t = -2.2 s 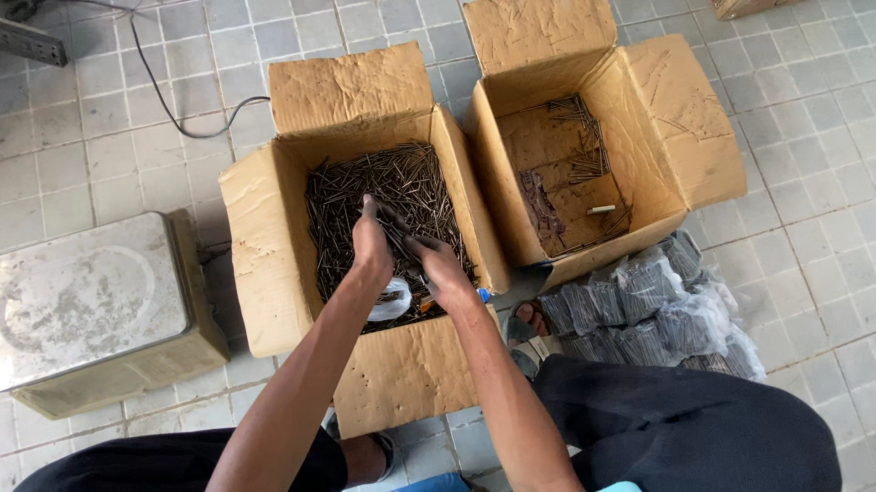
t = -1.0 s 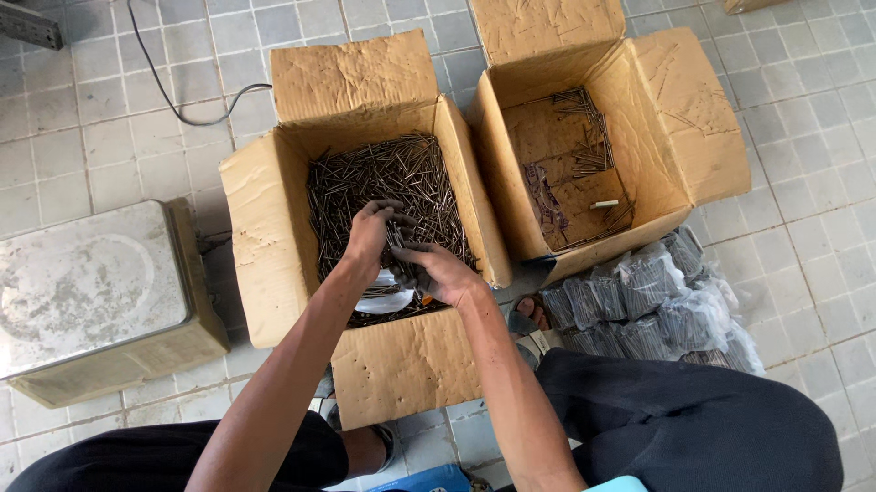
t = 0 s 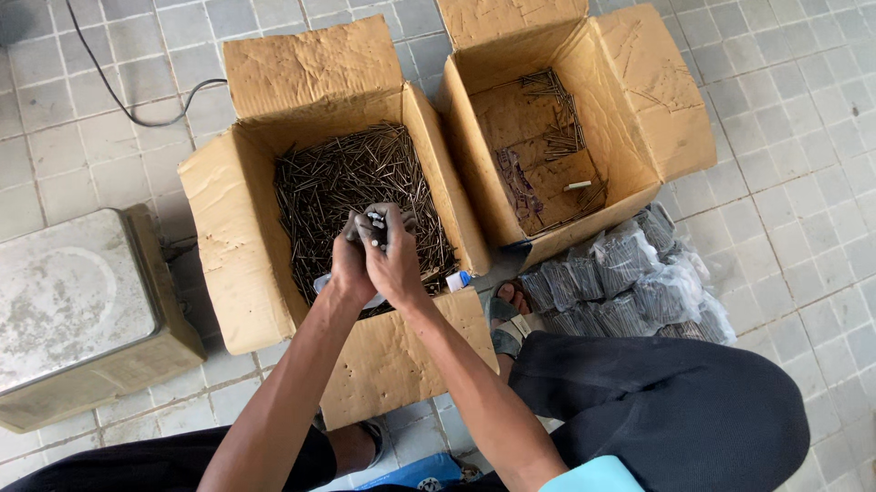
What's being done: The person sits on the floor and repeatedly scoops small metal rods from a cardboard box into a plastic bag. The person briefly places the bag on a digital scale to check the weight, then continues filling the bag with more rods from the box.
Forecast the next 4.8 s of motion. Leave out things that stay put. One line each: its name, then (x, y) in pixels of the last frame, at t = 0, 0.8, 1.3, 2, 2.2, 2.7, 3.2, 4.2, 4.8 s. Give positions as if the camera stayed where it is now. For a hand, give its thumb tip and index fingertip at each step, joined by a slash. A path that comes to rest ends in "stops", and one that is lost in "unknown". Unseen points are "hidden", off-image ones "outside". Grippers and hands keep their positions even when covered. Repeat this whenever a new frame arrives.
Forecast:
small translucent plastic bag: (342, 291) (342, 291) (342, 291) (347, 297) (348, 299) (349, 289) (343, 292) (368, 299) (368, 299)
handful of small metal rods: (372, 228) (382, 232) (385, 228) (374, 254) (360, 261) (345, 291) hidden hidden hidden
left hand: (368, 213)/(396, 224) (362, 216)/(400, 223) (347, 220)/(389, 225) (337, 293)/(320, 263) (337, 298)/(320, 275) (332, 290)/(333, 278) (325, 294)/(325, 282) (348, 262)/(347, 248) (339, 254)/(338, 246)
right hand: (360, 225)/(366, 220) (394, 211)/(385, 223) (383, 223)/(382, 230) (354, 256)/(360, 240) (347, 270)/(342, 257) (358, 302)/(356, 306) (362, 304)/(356, 304) (405, 227)/(429, 206) (393, 225)/(413, 199)

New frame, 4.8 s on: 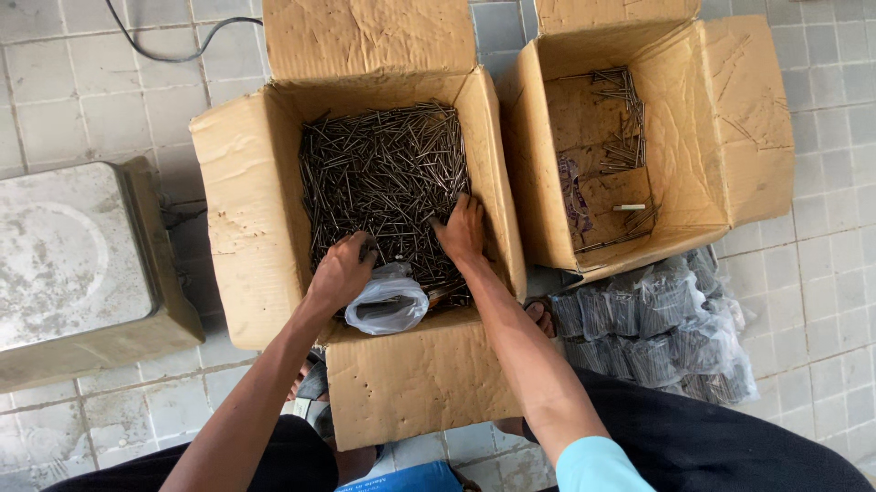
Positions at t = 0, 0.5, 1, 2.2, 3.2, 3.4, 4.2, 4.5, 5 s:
handful of small metal rods: hidden hidden (437, 215) (463, 237) (440, 246) (431, 244) (444, 247) (422, 255) (416, 253)
left hand: (372, 257)/(371, 245) (374, 261)/(373, 249) (373, 260)/(374, 251) (450, 262)/(458, 217) (416, 268)/(432, 230) (428, 272)/(425, 226) (434, 235)/(414, 227) (383, 245)/(419, 249) (390, 236)/(424, 242)
right hand: (430, 225)/(458, 200) (432, 226)/(442, 198) (434, 231)/(438, 212) (451, 235)/(455, 214) (443, 229)/(442, 223) (445, 228)/(440, 225) (454, 226)/(445, 220) (449, 230)/(440, 224) (421, 239)/(436, 218)

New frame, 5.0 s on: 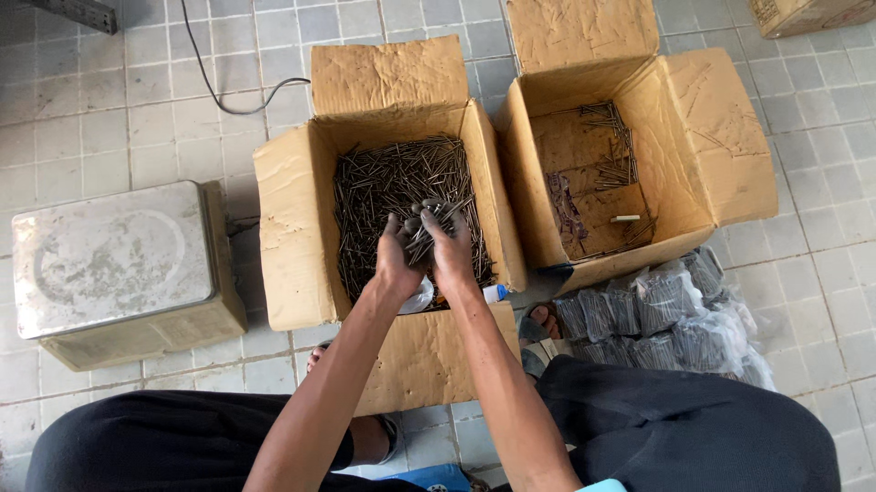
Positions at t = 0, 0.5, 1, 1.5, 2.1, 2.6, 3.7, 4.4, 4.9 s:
small translucent plastic bag: (415, 295) (415, 295) (415, 295) (404, 295) (390, 290) (397, 286) (402, 289) (390, 286) (389, 291)
handful of small metal rods: (416, 235) (418, 236) (417, 245) (401, 260) (386, 288) hidden hidden hidden hidden
left hand: (395, 222)/(425, 231) (405, 221)/(432, 232) (392, 216)/(418, 229) (379, 284)/(375, 268) (376, 280)/(372, 279) (376, 283)/(371, 282) (381, 299)/(372, 273) (361, 282)/(365, 281) (363, 294)/(366, 275)
right hand: (418, 218)/(430, 203) (423, 213)/(422, 209) (420, 226)/(422, 235) (385, 275)/(408, 251) (395, 310)/(382, 292) (379, 298)/(381, 302) (427, 302)/(437, 275) (419, 298)/(425, 289) (423, 268)/(425, 263)

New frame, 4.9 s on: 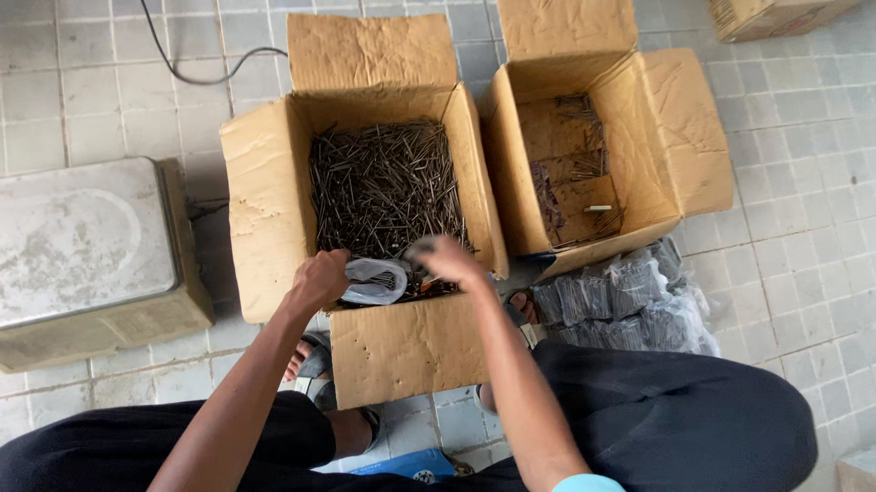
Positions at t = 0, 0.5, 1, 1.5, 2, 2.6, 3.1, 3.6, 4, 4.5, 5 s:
handful of small metal rods: hidden hidden hidden hidden hidden hidden (419, 224) (429, 217) (432, 221) (442, 213) (429, 226)
left hand: (344, 285)/(346, 264) (356, 287)/(358, 254) (371, 262)/(362, 259) (369, 249)/(360, 255) (368, 244)/(358, 255) (370, 243)/(360, 253) (375, 241)/(365, 244) (418, 248)/(426, 190) (413, 244)/(427, 202) (418, 234)/(422, 211) (412, 242)/(412, 216)
right hand: (414, 258)/(413, 253) (403, 242)/(401, 214) (394, 252)/(383, 226) (392, 251)/(384, 230) (390, 247)/(383, 227) (396, 258)/(390, 239) (423, 223)/(423, 216) (416, 222)/(416, 215) (421, 223)/(420, 214) (436, 217)/(439, 208) (430, 199)/(415, 203)

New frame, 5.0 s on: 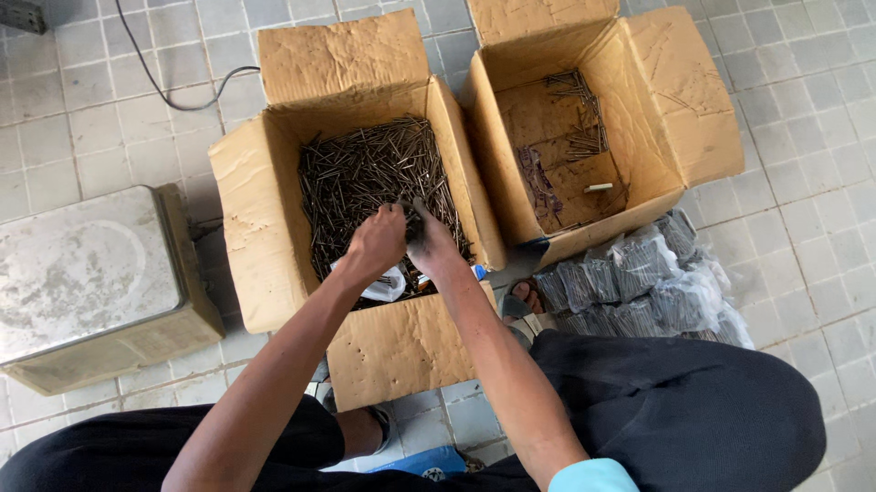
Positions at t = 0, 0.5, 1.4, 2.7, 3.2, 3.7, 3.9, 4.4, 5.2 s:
small translucent plastic bag: (379, 283) (379, 283) (379, 283) (363, 283) (355, 281) (362, 280) (363, 279) (369, 277) (374, 262)
handful of small metal rods: (412, 223) (417, 230) (384, 225) (355, 269) (351, 275) hidden hidden hidden hidden
left hand: (397, 241)/(396, 215) (392, 217)/(391, 219) (357, 215)/(384, 216) (350, 272)/(347, 260) (350, 279)/(348, 261) (360, 295)/(355, 276) (350, 299)/(348, 260) (350, 288)/(345, 259) (348, 272)/(338, 267)
right hand: (409, 195)/(395, 201) (428, 201)/(419, 205) (398, 205)/(390, 204) (369, 282)/(356, 256) (364, 288)/(358, 286) (356, 295)/(345, 297) (363, 290)/(359, 282) (376, 288)/(368, 281) (411, 264)/(405, 257)

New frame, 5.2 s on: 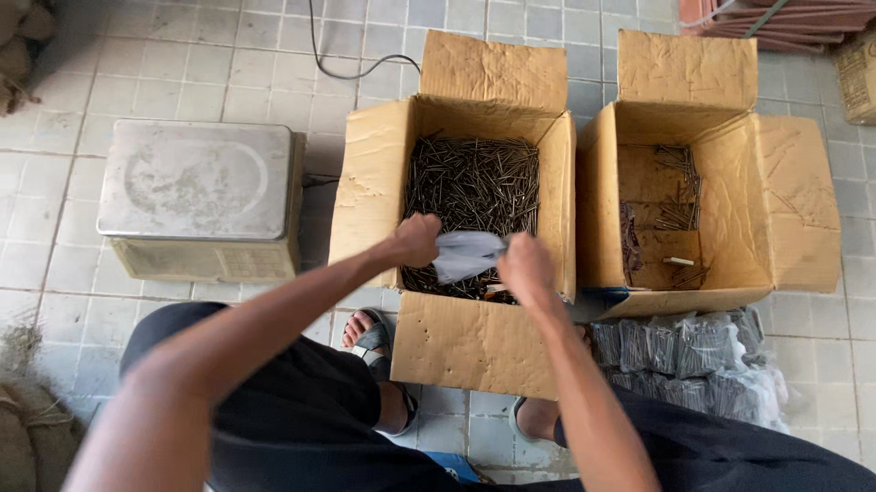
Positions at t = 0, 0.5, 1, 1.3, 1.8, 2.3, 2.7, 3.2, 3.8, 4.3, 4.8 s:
small translucent plastic bag: (467, 256) (360, 222) (188, 222) (136, 211) (145, 211) (139, 242) (160, 205) (147, 191) (162, 196) (169, 182) (375, 184)
left hand: (441, 257)/(434, 249) (327, 200)/(336, 195) (152, 204)/(164, 191) (105, 188)/(112, 173) (109, 187)/(105, 168) (114, 213)/(138, 212) (131, 203)/(127, 182) (123, 188)/(119, 173) (130, 206)/(131, 202) (123, 171)/(131, 181) (325, 192)/(318, 205)
right hand: (504, 267)/(500, 260) (406, 226)/(413, 236) (238, 216)/(263, 212) (193, 209)/(217, 205) (194, 199)/(212, 197) (142, 300)/(181, 243) (216, 182)/(223, 178) (196, 192)/(207, 186) (209, 194)/(217, 194) (229, 156)/(246, 158) (432, 157)/(434, 169)

